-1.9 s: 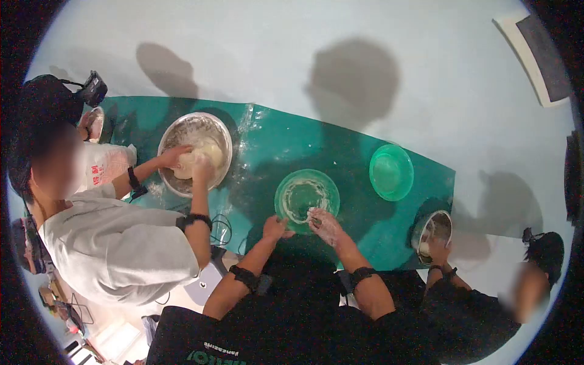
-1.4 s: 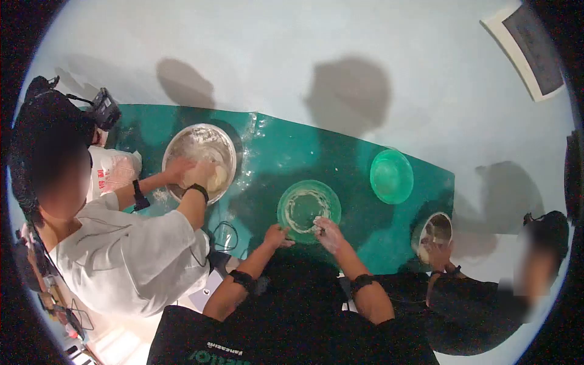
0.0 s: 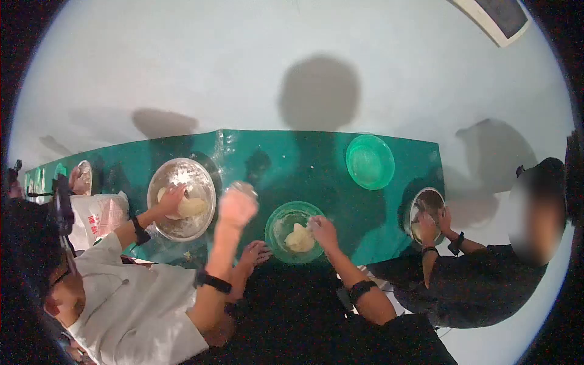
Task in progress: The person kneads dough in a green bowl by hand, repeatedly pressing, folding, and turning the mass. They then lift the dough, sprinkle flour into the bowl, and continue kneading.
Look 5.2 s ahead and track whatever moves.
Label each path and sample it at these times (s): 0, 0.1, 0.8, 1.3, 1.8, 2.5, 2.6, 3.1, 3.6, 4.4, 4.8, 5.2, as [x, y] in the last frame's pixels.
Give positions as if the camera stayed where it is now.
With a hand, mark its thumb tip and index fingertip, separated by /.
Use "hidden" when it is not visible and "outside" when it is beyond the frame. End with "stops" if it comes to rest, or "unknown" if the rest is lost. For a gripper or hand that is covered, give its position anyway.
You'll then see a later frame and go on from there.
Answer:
green mixing bowl with flour residue: [297, 233] [297, 233] [308, 158] [316, 131] [316, 145] [308, 150] [307, 151] [306, 147] [310, 162] [308, 150] [303, 154] [299, 156]
lump of pale dough: [299, 239] [299, 239] [302, 187] [302, 189] [296, 198] [299, 199] [300, 194] [305, 190] [311, 204] [305, 192] [306, 196] [303, 198]
left hand: [264, 243]/[265, 242] [269, 242]/[268, 240] [274, 189]/[270, 182] [283, 169]/[278, 172] [273, 165]/[271, 180] [276, 180]/[275, 193] [271, 180]/[273, 194] [284, 175]/[282, 184] [287, 175]/[283, 185] [281, 176]/[281, 187] [281, 178]/[284, 191] [281, 180]/[284, 192]
right hand: [310, 221]/[310, 220] [306, 224]/[309, 218] [297, 195]/[301, 188] [282, 184]/[289, 170] [286, 185]/[289, 182] [288, 198]/[294, 193] [287, 197]/[290, 185] [291, 180]/[295, 175] [298, 204]/[303, 199] [298, 171]/[299, 172] [316, 188]/[318, 187] [305, 188]/[308, 184]

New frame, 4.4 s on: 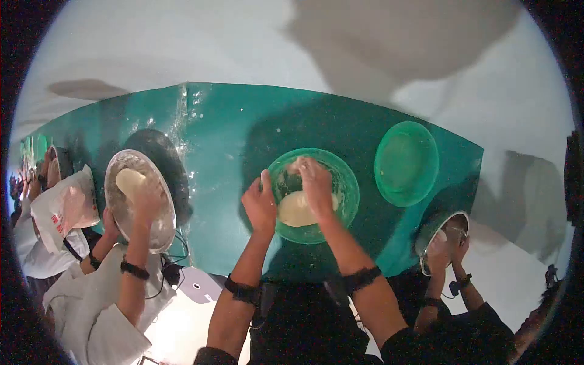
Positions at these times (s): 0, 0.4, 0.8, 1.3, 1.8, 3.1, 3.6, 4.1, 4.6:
lump of pale dough: [299, 209] [303, 206] [299, 205] [292, 199] [294, 202] [290, 195] [294, 215] [301, 217] [301, 209]
left hand: [267, 170]/[266, 185] [267, 174]/[270, 190] [267, 175]/[271, 190] [264, 177]/[271, 194] [261, 177]/[271, 194] [264, 176]/[272, 194] [280, 176]/[272, 188] [286, 177]/[278, 191] [288, 173]/[281, 188]
right hand: [296, 167]/[297, 167] [320, 194]/[323, 190] [303, 187]/[308, 180] [290, 178]/[295, 167] [300, 188]/[305, 186] [292, 172]/[297, 165] [287, 200]/[290, 192] [288, 212]/[297, 200] [297, 183]/[301, 174]

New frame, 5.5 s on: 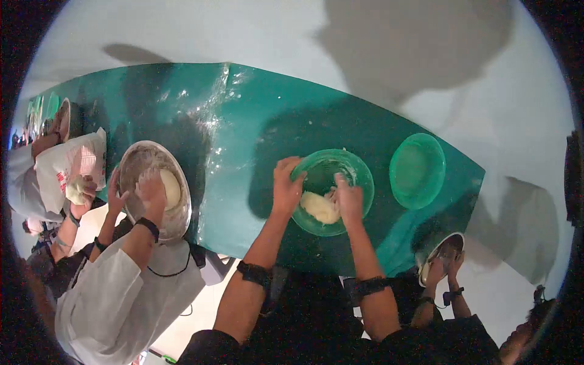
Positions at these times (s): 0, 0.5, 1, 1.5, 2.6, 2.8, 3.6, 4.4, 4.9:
green mixing bowl with flour residue: [331, 192] [332, 192] [333, 190] [336, 193] [337, 196] [338, 196] [340, 196] stops
lump of pale dough: [320, 207] [314, 196] [315, 206] [329, 208] [324, 213] [323, 212] [326, 207] [327, 204] [324, 211]
left hand: [303, 174]/[301, 161] [305, 177]/[307, 161] [304, 175]/[302, 162] [305, 174]/[305, 160] [312, 177]/[312, 166] [311, 176]/[312, 164] [312, 180]/[313, 168] [312, 180]/[314, 166] [315, 181]/[318, 167]
right hand: [328, 181]/[332, 193] [306, 182]/[314, 177] [317, 197]/[316, 191] [306, 188]/[313, 181] [311, 213]/[317, 194] [318, 221]/[320, 200] [323, 191]/[330, 190] [329, 180]/[333, 170] [323, 196]/[328, 194]

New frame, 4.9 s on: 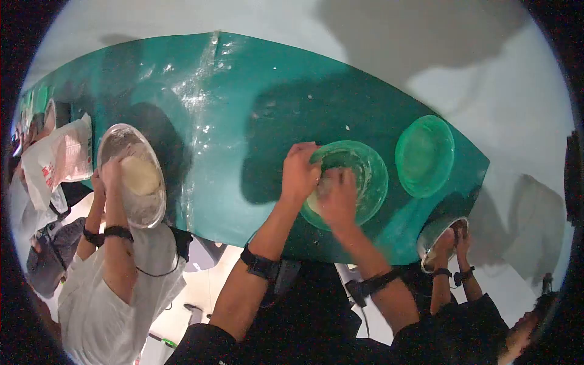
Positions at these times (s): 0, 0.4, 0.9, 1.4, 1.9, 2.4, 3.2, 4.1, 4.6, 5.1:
green mixing bowl with flour residue: [344, 185] [345, 182] [345, 182] [347, 181] [337, 175] [332, 176] [332, 179] [334, 177] stops
lump of pale dough: [323, 196] [334, 182] [323, 201] [333, 186] [328, 184] [324, 190] [311, 179] [322, 181] [319, 175] [317, 173]
left hand: [315, 163]/[319, 148] [316, 168]/[327, 146] [309, 164]/[316, 144] [313, 164]/[321, 142] [303, 179]/[298, 167] [299, 195]/[290, 185] [298, 140]/[299, 146] [304, 146]/[295, 157] stops
right hand: [323, 180]/[329, 177] [329, 171]/[332, 161] [330, 204]/[333, 197] [330, 155]/[335, 151] [346, 171]/[350, 163] [339, 165]/[338, 163] [302, 170]/[309, 156] [328, 154]/[334, 144] [303, 162]/[311, 155] [313, 155]/[317, 149]

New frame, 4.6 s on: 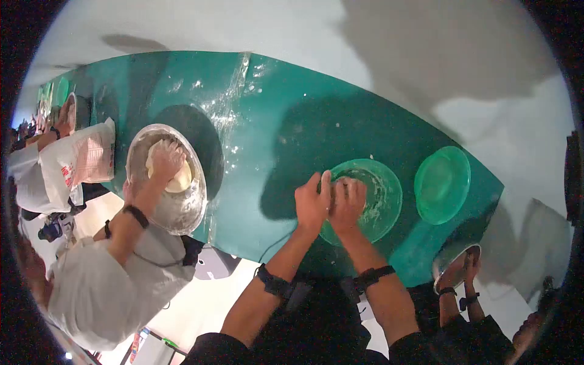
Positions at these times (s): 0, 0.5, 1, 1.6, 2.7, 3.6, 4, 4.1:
green mixing bowl with flour residue: [360, 202] [359, 203] [357, 208] [354, 214] [346, 191] [343, 204] stops
lump of pale dough: [342, 203] [341, 199] [337, 218] [340, 215] [320, 214] [324, 218] [342, 215] [344, 210]
left hand: [327, 174]/[321, 186] [329, 175]/[319, 187] [334, 174]/[323, 187] [331, 182]/[319, 194] [330, 225]/[318, 216] [319, 180]/[307, 180] [324, 180]/[314, 188] [325, 179]/[315, 187]
right hand: [328, 189]/[336, 183] [338, 183]/[342, 177] [339, 195]/[343, 189] [353, 187]/[358, 181] [316, 200]/[324, 196] [315, 217]/[321, 209] [313, 206]/[322, 196] [315, 204]/[322, 193]

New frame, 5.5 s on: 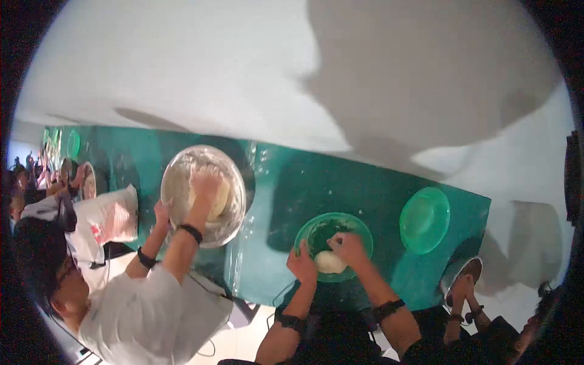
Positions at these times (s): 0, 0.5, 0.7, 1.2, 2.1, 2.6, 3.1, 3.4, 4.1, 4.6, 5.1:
green mixing bowl with flour residue: [334, 246] [338, 248] [339, 246] [340, 245] [337, 239] [338, 237] [341, 237] stops
lump of pale dough: [330, 262] [333, 255] [332, 250] [331, 261] [330, 243] [337, 244] [334, 247] [337, 243] [330, 239] [336, 242] [333, 236]
left hand: [306, 242]/[302, 246] [310, 238]/[309, 242] [310, 240]/[308, 243] [310, 239]/[306, 247] [307, 244]/[307, 244] [314, 248]/[314, 252] [312, 230]/[311, 238] stops
right hand: [325, 246]/[330, 245] [317, 245]/[320, 239] [318, 235]/[320, 230] [330, 263]/[333, 256] [308, 235]/[310, 228] [342, 229]/[349, 223] [327, 242]/[329, 226] [321, 234]/[322, 222] [323, 234]/[327, 228] [322, 237]/[324, 230] [324, 222]/[330, 217]

